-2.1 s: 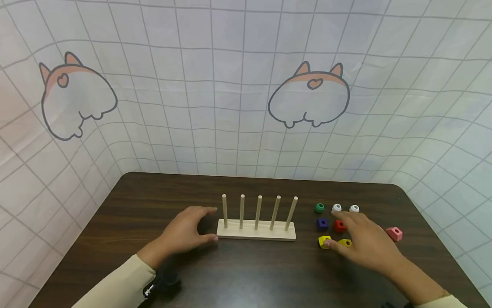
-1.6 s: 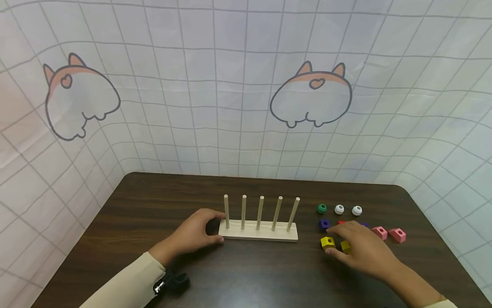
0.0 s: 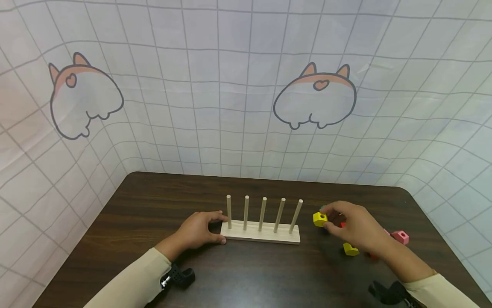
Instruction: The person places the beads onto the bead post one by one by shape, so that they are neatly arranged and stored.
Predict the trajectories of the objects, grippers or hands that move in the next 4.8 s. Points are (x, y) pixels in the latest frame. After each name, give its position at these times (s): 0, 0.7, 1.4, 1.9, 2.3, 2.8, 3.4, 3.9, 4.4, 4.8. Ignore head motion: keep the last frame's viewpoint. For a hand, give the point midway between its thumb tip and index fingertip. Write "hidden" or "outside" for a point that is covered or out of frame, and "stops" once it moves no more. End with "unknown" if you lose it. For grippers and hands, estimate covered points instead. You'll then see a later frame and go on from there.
yellow block bead: (320, 219) (317, 199) (298, 192) (286, 190) (274, 191) (261, 190) (247, 191) (236, 191) (228, 192) (227, 195)
right hand: (319, 217) (316, 198) (298, 191) (286, 190) (275, 190) (262, 189) (249, 190) (238, 189) (230, 191) (227, 193)

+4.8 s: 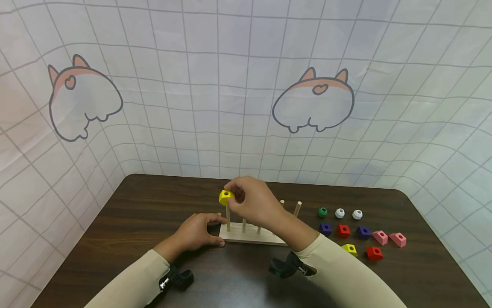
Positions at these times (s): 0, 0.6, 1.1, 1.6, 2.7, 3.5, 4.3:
yellow block bead: (226, 197) (227, 201) (227, 202) (228, 209) (228, 226) stops
right hand: (226, 195) (228, 197) (230, 199) (233, 201) (232, 221) (251, 235) (312, 236)

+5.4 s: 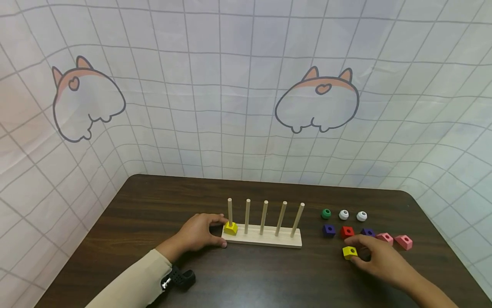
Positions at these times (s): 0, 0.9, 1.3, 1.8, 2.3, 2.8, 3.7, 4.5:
yellow block bead: (350, 252) (327, 228) (319, 217) (311, 200) (297, 197) (280, 196) (256, 198) (234, 196)
right hand: (340, 248) (323, 226) (315, 215) (308, 199) (293, 196) (277, 195) (254, 195) (232, 194)

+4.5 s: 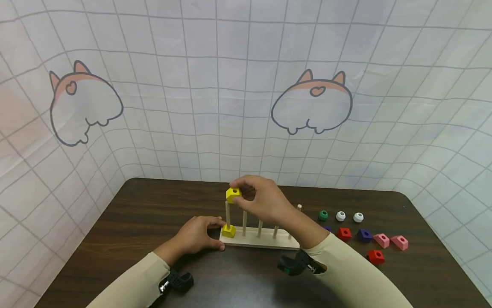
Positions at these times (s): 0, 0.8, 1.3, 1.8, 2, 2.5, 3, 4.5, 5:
yellow block bead: (234, 195) (227, 201) (227, 210) (228, 224) stops
right hand: (232, 193) (225, 199) (227, 203) (232, 210) (232, 212) (237, 220) (251, 234) (355, 242) (361, 250)

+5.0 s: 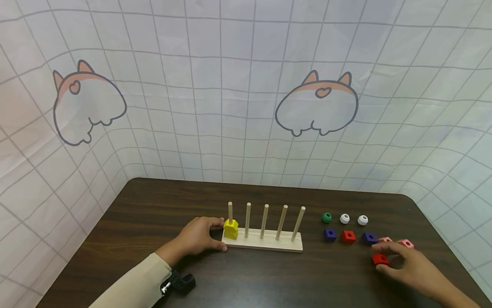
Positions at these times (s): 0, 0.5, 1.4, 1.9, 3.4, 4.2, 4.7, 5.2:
red block bead: (380, 259) (363, 254) (329, 224) (323, 206) (269, 196) (249, 199) (236, 199) (229, 199)
right hand: (366, 254) (354, 251) (325, 222) (319, 206) (268, 196) (249, 197) (236, 197) (229, 197)

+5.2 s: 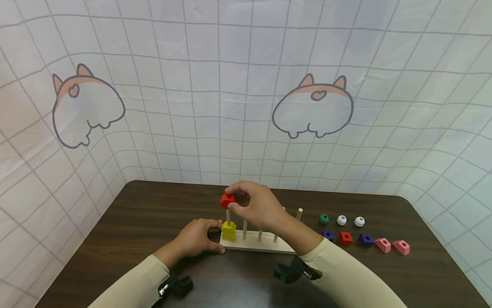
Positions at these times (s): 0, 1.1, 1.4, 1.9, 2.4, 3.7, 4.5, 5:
red block bead: (228, 201) (228, 217) (229, 221) stops
purple cube bead: (327, 234) (327, 234) (327, 234) (327, 234) (327, 234) (327, 234) (327, 234) (322, 225)
right hand: (227, 199) (233, 203) (235, 206) (236, 218) (249, 233) (321, 230) (322, 232) (318, 223)

